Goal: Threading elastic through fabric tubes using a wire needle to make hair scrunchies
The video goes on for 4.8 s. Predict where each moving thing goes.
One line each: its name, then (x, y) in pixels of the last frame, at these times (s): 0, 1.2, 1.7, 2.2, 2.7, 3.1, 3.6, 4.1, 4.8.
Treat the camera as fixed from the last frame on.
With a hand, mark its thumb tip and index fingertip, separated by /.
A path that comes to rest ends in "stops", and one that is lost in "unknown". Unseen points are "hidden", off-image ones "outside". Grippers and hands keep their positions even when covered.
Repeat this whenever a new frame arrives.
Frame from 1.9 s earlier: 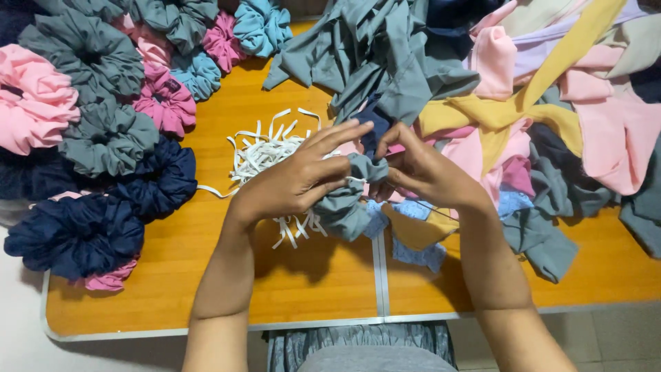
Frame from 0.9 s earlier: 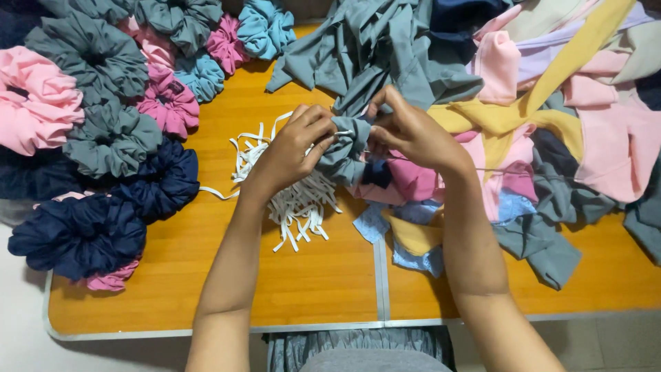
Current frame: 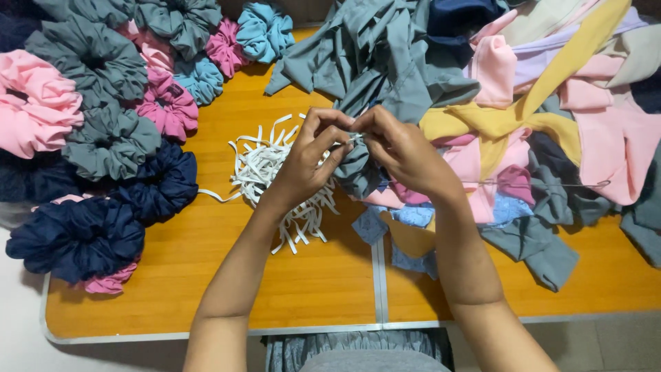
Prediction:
grey-green fabric scrunchie: (355, 167) (354, 175) (348, 178) (346, 181) (343, 184) (347, 184) (363, 192) (356, 199) (341, 199)
white elastic strip: (355, 136) (360, 134) (356, 142) (356, 139) (355, 138) (353, 145) (367, 145) (365, 143) (374, 139)
left hand: (349, 146)/(348, 146) (352, 146)/(351, 150) (351, 145)/(343, 152) (355, 144)/(338, 157) (354, 141)/(336, 157) (360, 151)/(346, 143) (374, 159)/(353, 168) (364, 153)/(362, 146) (355, 160)/(356, 161)
right hand: (364, 138)/(356, 123) (361, 135)/(359, 116) (355, 138)/(354, 124) (360, 139)/(352, 125) (357, 145)/(355, 119) (362, 143)/(361, 128) (381, 123)/(390, 116) (372, 125)/(376, 119) (407, 114)/(421, 111)

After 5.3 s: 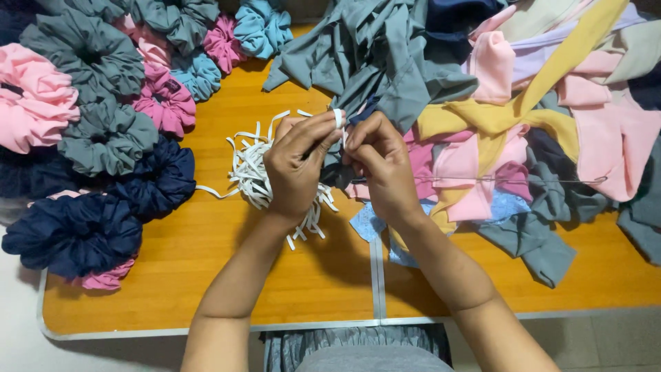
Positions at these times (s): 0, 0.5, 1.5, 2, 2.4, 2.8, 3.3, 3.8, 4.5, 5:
grey-green fabric scrunchie: (336, 165) (351, 168) (349, 177) (345, 179) (343, 174) (346, 169) (347, 171) (358, 173) (352, 172) (358, 180)
white elastic strip: (342, 126) (357, 134) (341, 144) (341, 133) (339, 132) (352, 133) (348, 135) (354, 141) (348, 137) (358, 151)
left hand: (343, 130)/(342, 121) (354, 138)/(357, 138) (341, 139)/(347, 139) (345, 138)/(333, 123) (345, 139)/(327, 137) (351, 142)/(349, 132) (348, 136)/(353, 132) (353, 146)/(356, 140) (343, 139)/(341, 136) (358, 155)/(342, 147)
right hand: (350, 144)/(355, 146) (365, 142)/(372, 133) (349, 139)/(350, 137) (356, 138)/(355, 137) (353, 141)/(345, 137) (359, 134)/(348, 134) (357, 131)/(352, 133) (361, 137)/(362, 131) (357, 132)/(368, 140) (365, 138)/(392, 141)

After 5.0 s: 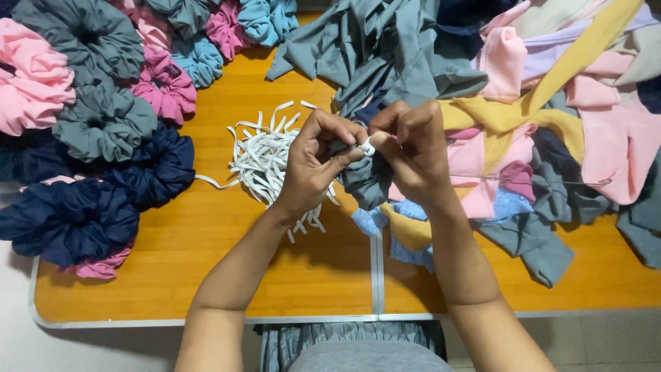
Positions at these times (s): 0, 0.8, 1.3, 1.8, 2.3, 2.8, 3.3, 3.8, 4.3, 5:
grey-green fabric scrunchie: (366, 176) (362, 162) (360, 154) (356, 158) (360, 174) (367, 178) (359, 171) (360, 175) stops
white elastic strip: (367, 147) (358, 131) (359, 132) (364, 146) (366, 149) (375, 145) (374, 150) (376, 144) (373, 147) (366, 157)
left hand: (366, 151)/(350, 141) (360, 136)/(338, 136) (363, 138)/(352, 141) (364, 146)/(351, 149) (367, 158)/(361, 147) (370, 154)/(368, 149) (364, 149)/(365, 148) (363, 151)/(362, 147) (361, 148)/(359, 141) (366, 163)/(360, 156)
right hand: (375, 133)/(403, 137) (366, 134)/(368, 129) (371, 136)/(373, 117) (362, 156)/(362, 135) (373, 145)/(375, 134) (379, 150)/(375, 132) (385, 155)/(379, 141) (387, 141)/(384, 134) (382, 148)/(376, 139) (365, 164)/(372, 153)

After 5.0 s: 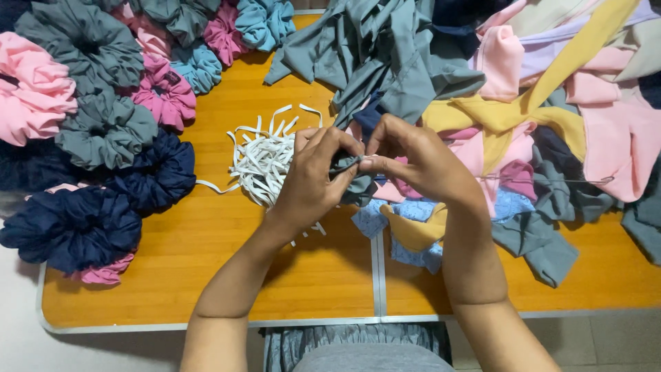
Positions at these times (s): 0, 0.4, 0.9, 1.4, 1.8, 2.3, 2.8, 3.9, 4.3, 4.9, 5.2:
grey-green fabric scrunchie: (354, 180) (345, 194) (343, 202) (304, 178) (323, 176) (317, 184) (319, 182) (345, 157) (354, 138) (343, 140) (360, 129)
white elastic strip: (362, 158) (365, 177) (362, 187) (346, 152) (354, 142) (354, 158) (360, 158) (353, 113) hidden hidden hidden
left hand: (363, 164)/(356, 158) (353, 185)/(360, 172) (360, 189)/(357, 175) (328, 155)/(331, 156) (344, 150)/(340, 146) (349, 163)/(342, 162) (353, 160)/(347, 160) (344, 118)/(346, 132) (353, 168)/(346, 89) (335, 116)/(344, 110) (372, 162)/(353, 115)
right hand: (361, 165)/(368, 154) (374, 179)/(379, 170) (370, 187)/(368, 180) (362, 151)/(367, 152) (367, 148)/(371, 143) (365, 161)/(373, 161) (352, 176)/(357, 156) (355, 171)/(364, 97) (373, 130)/(381, 95) (358, 153)/(351, 105) (409, 97)/(407, 88)

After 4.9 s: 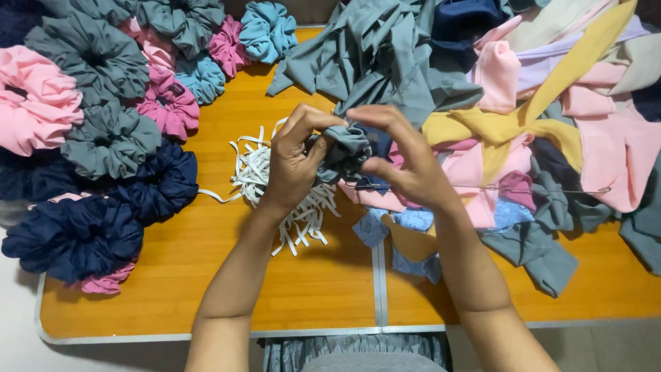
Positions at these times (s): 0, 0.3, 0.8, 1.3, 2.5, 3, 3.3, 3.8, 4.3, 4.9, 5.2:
grey-green fabric scrunchie: (344, 152) (360, 140) (353, 127) (336, 142) (346, 161) (365, 123) (349, 134) (356, 129) (343, 146) (341, 152) (364, 138)
left hand: (336, 128)/(345, 122) (373, 173)/(354, 126) (330, 132)/(329, 103) (348, 134)/(334, 103) (351, 135)/(347, 131) (320, 127)/(312, 117) (318, 149)/(306, 103) (316, 123)/(305, 124) (325, 126)/(312, 116) (353, 150)/(334, 122) (354, 154)/(339, 122)
right hand: (358, 165)/(351, 117) (408, 110)/(406, 101) (432, 93)/(441, 87) (359, 144)/(361, 103) (348, 142)/(353, 134) (447, 85)/(449, 82) (398, 109)/(393, 98) (407, 104)/(406, 94) (381, 122)/(379, 115) (346, 154)/(348, 123) (433, 91)/(439, 93)

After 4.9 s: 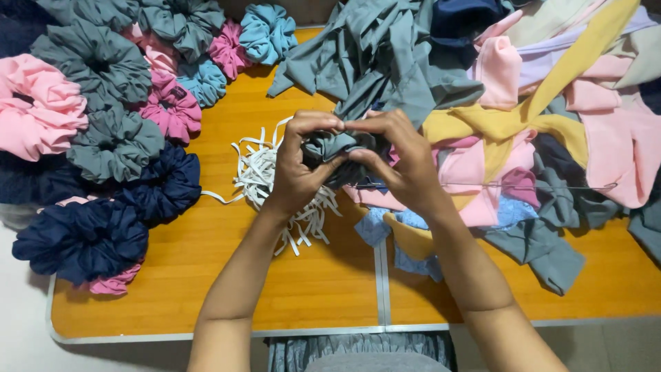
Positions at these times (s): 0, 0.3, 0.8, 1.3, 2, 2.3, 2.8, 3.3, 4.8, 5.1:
grey-green fabric scrunchie: (343, 153) (366, 139) (342, 157) (334, 153) (347, 148) (341, 148) (340, 154) (360, 141) (354, 149) (360, 126)
left hand: (355, 151)/(335, 123) (356, 155)/(341, 123) (353, 145)/(346, 128) (353, 146)/(348, 119) (325, 119)/(336, 118) (317, 121)/(327, 118) (339, 128)/(339, 125) (342, 132)/(331, 119) (345, 159)/(341, 117) (316, 137)/(315, 127)
right hand: (348, 155)/(349, 124) (435, 90)/(441, 92) (361, 141)/(360, 125) (362, 132)/(353, 103) (387, 110)/(379, 101) (348, 138)/(352, 114) (346, 155)/(353, 111) (404, 106)/(408, 100) (377, 128)/(378, 120) (431, 97)/(438, 93)

